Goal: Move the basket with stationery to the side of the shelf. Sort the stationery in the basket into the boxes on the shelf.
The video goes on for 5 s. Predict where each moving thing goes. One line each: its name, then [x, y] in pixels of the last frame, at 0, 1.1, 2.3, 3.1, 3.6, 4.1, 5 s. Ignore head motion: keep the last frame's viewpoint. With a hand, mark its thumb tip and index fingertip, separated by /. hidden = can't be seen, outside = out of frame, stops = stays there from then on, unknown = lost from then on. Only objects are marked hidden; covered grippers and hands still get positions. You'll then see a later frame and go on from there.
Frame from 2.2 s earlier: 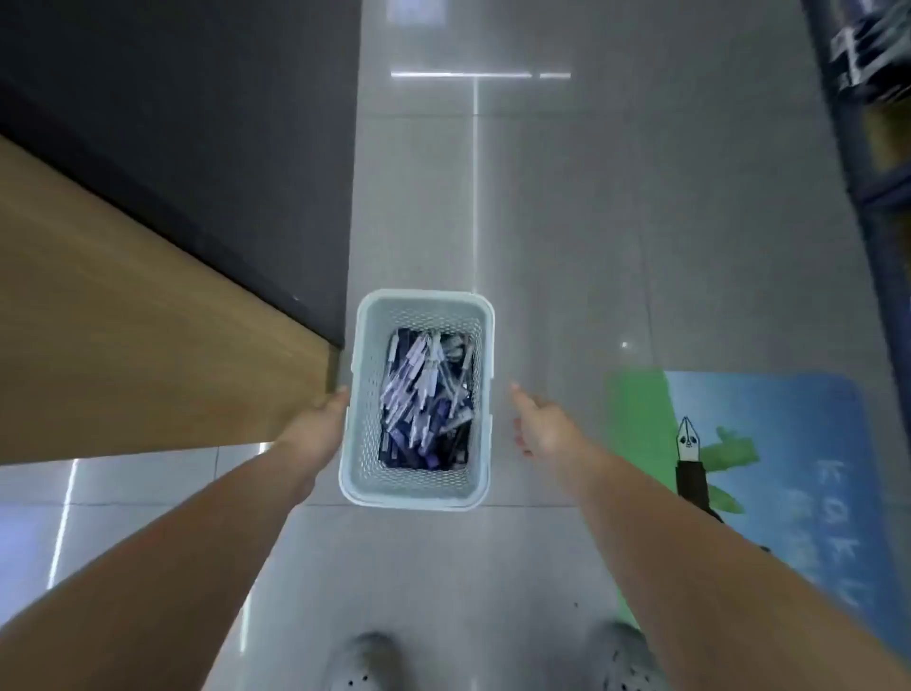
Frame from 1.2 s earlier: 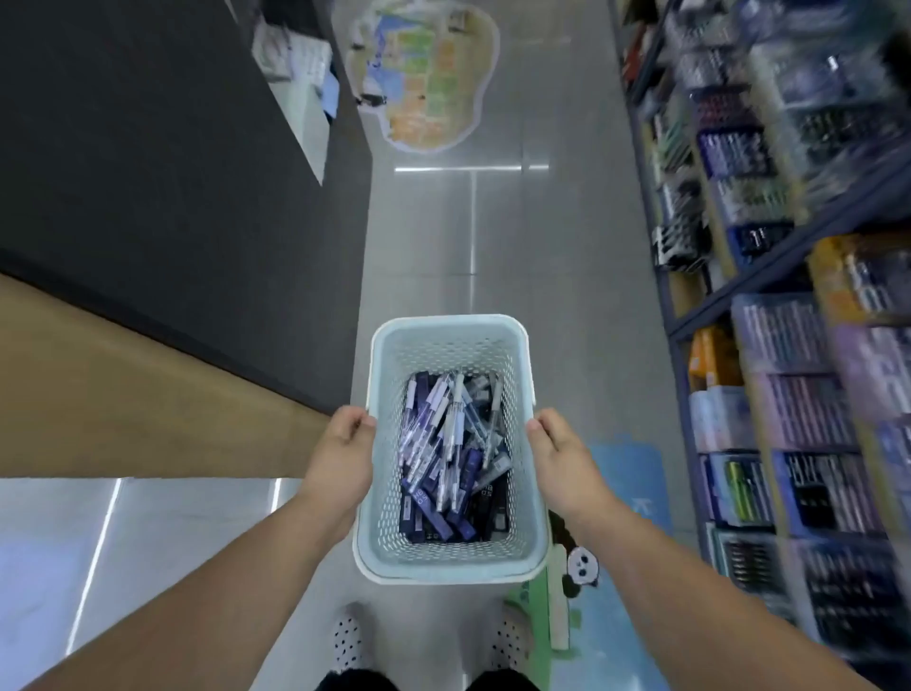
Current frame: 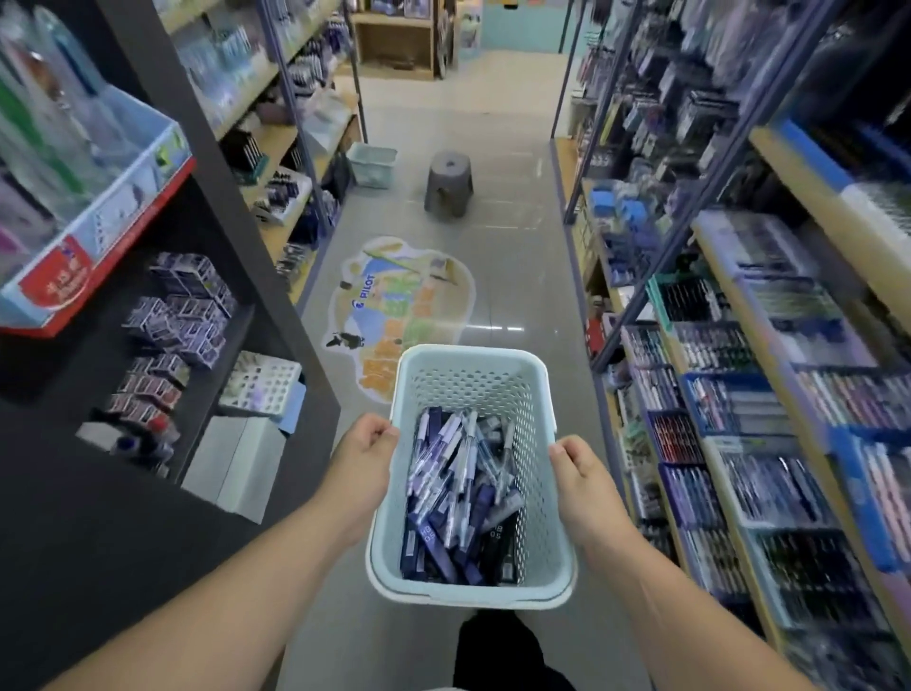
pale blue plastic basket: [471, 474] [441, 122] [384, 19] [361, 35] [372, 65] [374, 139] [370, 180]
left hand: [393, 426]/[396, 444] [402, 109]/[405, 117] [357, 16]/[359, 18] [342, 41]/[344, 41] [363, 76]/[364, 74] [367, 147]/[368, 146] [364, 188]/[364, 187]
right hand: [551, 441]/[549, 469] [478, 107]/[476, 121] [404, 8]/[403, 15] [364, 24]/[370, 25] [368, 57]/[373, 52] [372, 129]/[377, 129] [375, 170]/[374, 170]

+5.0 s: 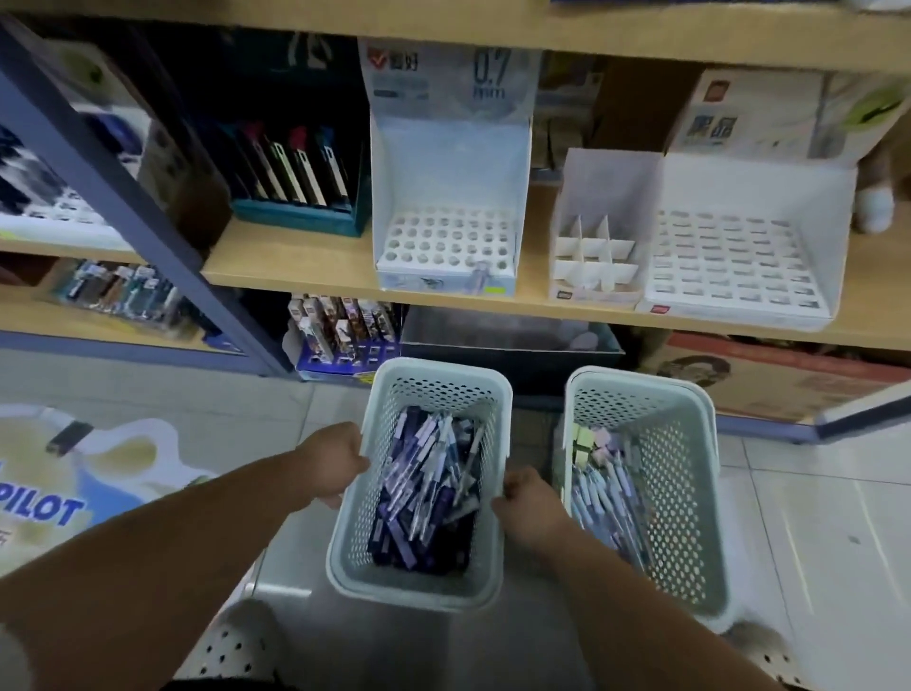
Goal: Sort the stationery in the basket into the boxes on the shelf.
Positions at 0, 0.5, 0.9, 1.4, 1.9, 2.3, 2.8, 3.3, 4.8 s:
bunch of white and lilac pens: [430, 470] [430, 470] [429, 454] [426, 467] [431, 470] [437, 459] [436, 458] [410, 467] [579, 462]
left hand: [364, 458]/[354, 458] [366, 469]/[354, 475] [370, 463]/[354, 471] [368, 465]/[355, 472] [369, 465]/[355, 472] [368, 463]/[356, 471] [368, 464]/[358, 470] [367, 463]/[360, 469] [424, 480]/[425, 483]
right hand: [498, 500]/[498, 491] [413, 466]/[440, 434] [421, 439]/[463, 445] [405, 446]/[425, 459] [420, 457]/[428, 459] [423, 447]/[431, 442] [427, 442]/[430, 439] [398, 457]/[408, 450] [558, 443]/[567, 424]

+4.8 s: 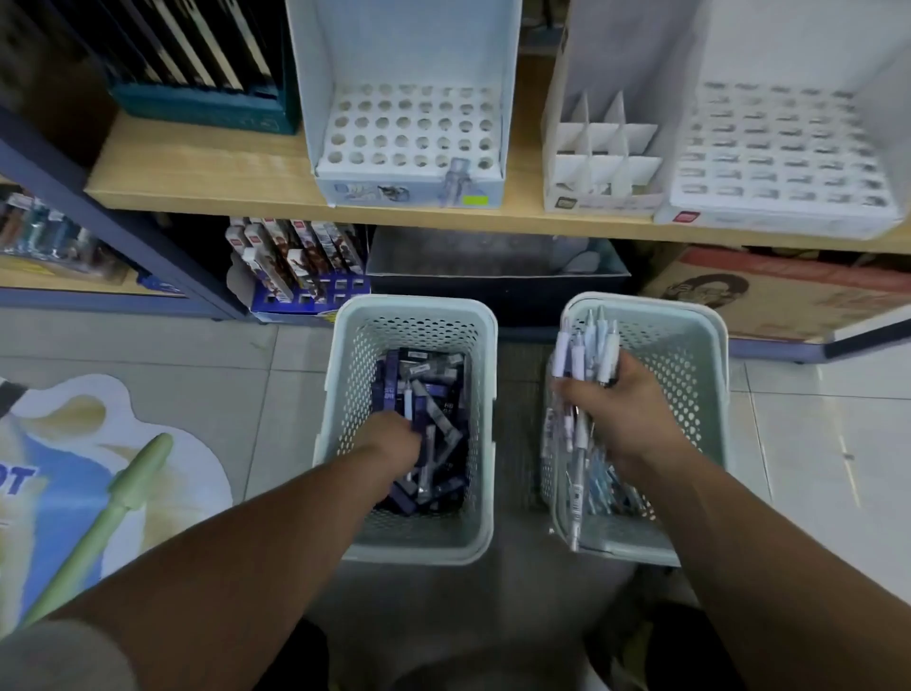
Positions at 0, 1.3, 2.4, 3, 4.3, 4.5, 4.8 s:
bunch of white and lilac pens: [581, 406] [665, 427] [651, 410] stops
left hand: [406, 428]/[408, 430] [604, 418]/[602, 428] [569, 381]/[547, 356] [567, 381]/[549, 355] [568, 385]/[558, 360] stops
right hand: [555, 384]/[566, 362] [597, 424]/[616, 399] [592, 373]/[593, 373] [575, 410]/[607, 407] [572, 403]/[574, 394] [609, 423]/[596, 413] [600, 415]/[599, 404]

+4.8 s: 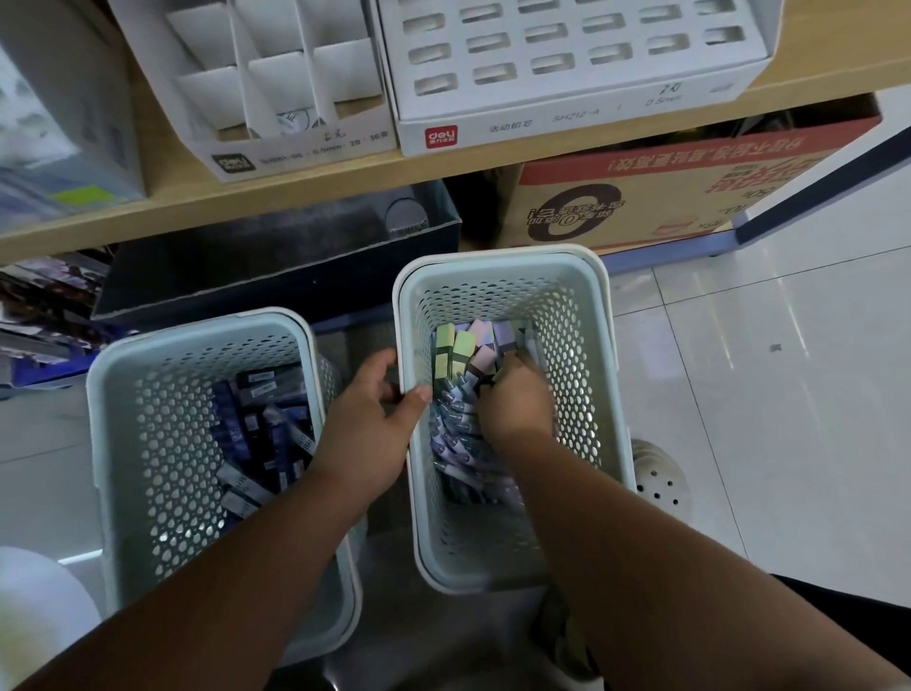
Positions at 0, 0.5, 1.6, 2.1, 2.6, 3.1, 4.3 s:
bunch of pastel-capped lead refill cases: [467, 352] [467, 352] [476, 357] [474, 352] [468, 347] [467, 344] [455, 337]
right hand: [499, 385]/[498, 369] [519, 385]/[519, 341] [493, 381]/[502, 367] [485, 349]/[496, 347] [433, 359]/[464, 364] [435, 364]/[455, 368] [435, 369]/[441, 337]

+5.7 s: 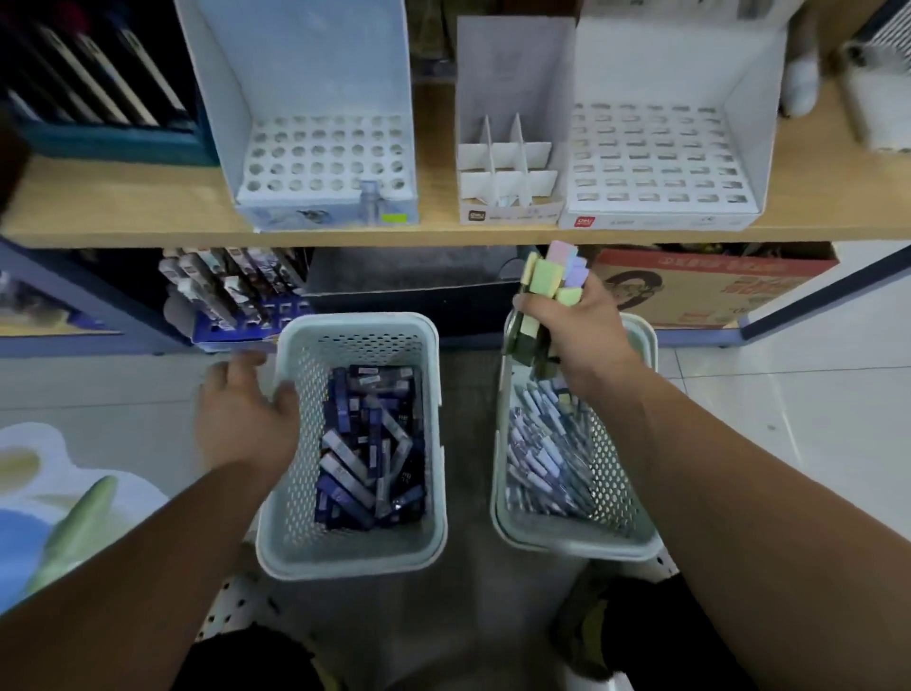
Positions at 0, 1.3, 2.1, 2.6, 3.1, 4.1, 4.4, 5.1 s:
bunch of pastel-capped lead refill cases: [547, 302] [346, 431] stops
purple and green capped refill cases: hidden [559, 381] [559, 381] [559, 385] [560, 387] [553, 391] [565, 384] [423, 423]
left hand: [283, 387]/[260, 367] [283, 439]/[282, 424] [507, 369]/[487, 354] [511, 379]/[505, 377] [510, 377]/[500, 362] [508, 377]/[496, 360] [507, 367]/[488, 354] [415, 430]/[410, 427]
right hand: [515, 300]/[536, 280] [388, 404]/[373, 379] [562, 396]/[553, 395] [570, 405]/[564, 391] [563, 414]/[557, 387] [550, 398]/[547, 394] [559, 377]/[567, 366] [423, 409]/[432, 411]

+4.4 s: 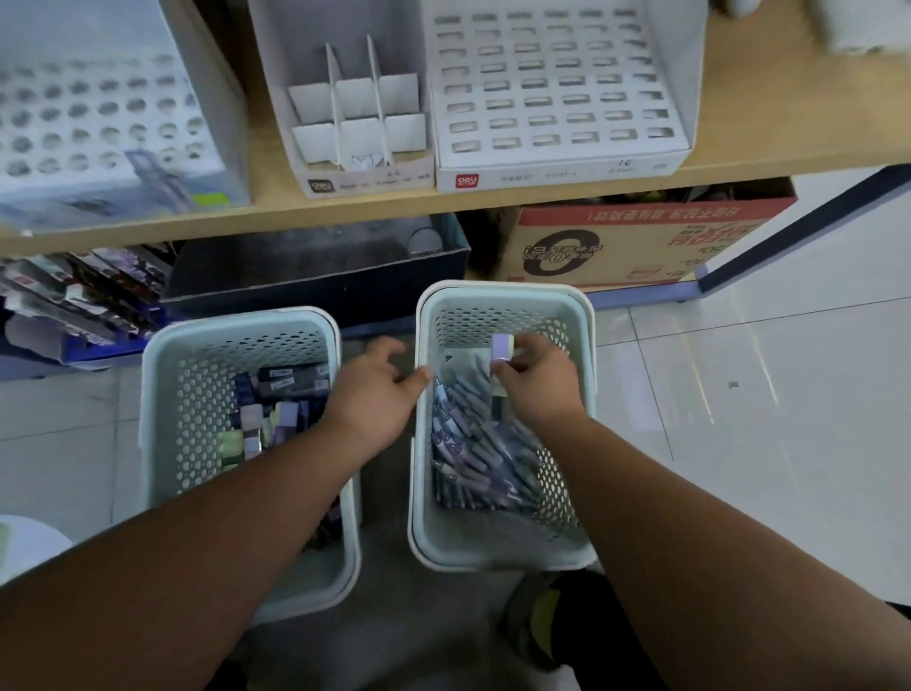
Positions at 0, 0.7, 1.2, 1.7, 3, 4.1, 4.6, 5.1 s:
purple and green capped refill cases: [501, 368] [301, 452] [242, 432] hidden hidden hidden hidden hidden
handful of clear and white pens: hidden hidden hidden [471, 450] [447, 427] [462, 432] [476, 381] [406, 401]
left hand: [424, 360]/[404, 345] [295, 459]/[286, 458] [231, 457]/[237, 455] [340, 409]/[334, 433] [388, 399]/[378, 314] [394, 403]/[386, 329] [422, 386]/[417, 397] [255, 600]/[268, 544]
right hand: [492, 360]/[502, 347] [293, 439]/[301, 442] [457, 450]/[454, 465] [475, 479]/[495, 442] [427, 478]/[459, 395] [449, 438]/[461, 412] [443, 372]/[452, 353] [283, 308]/[344, 285]

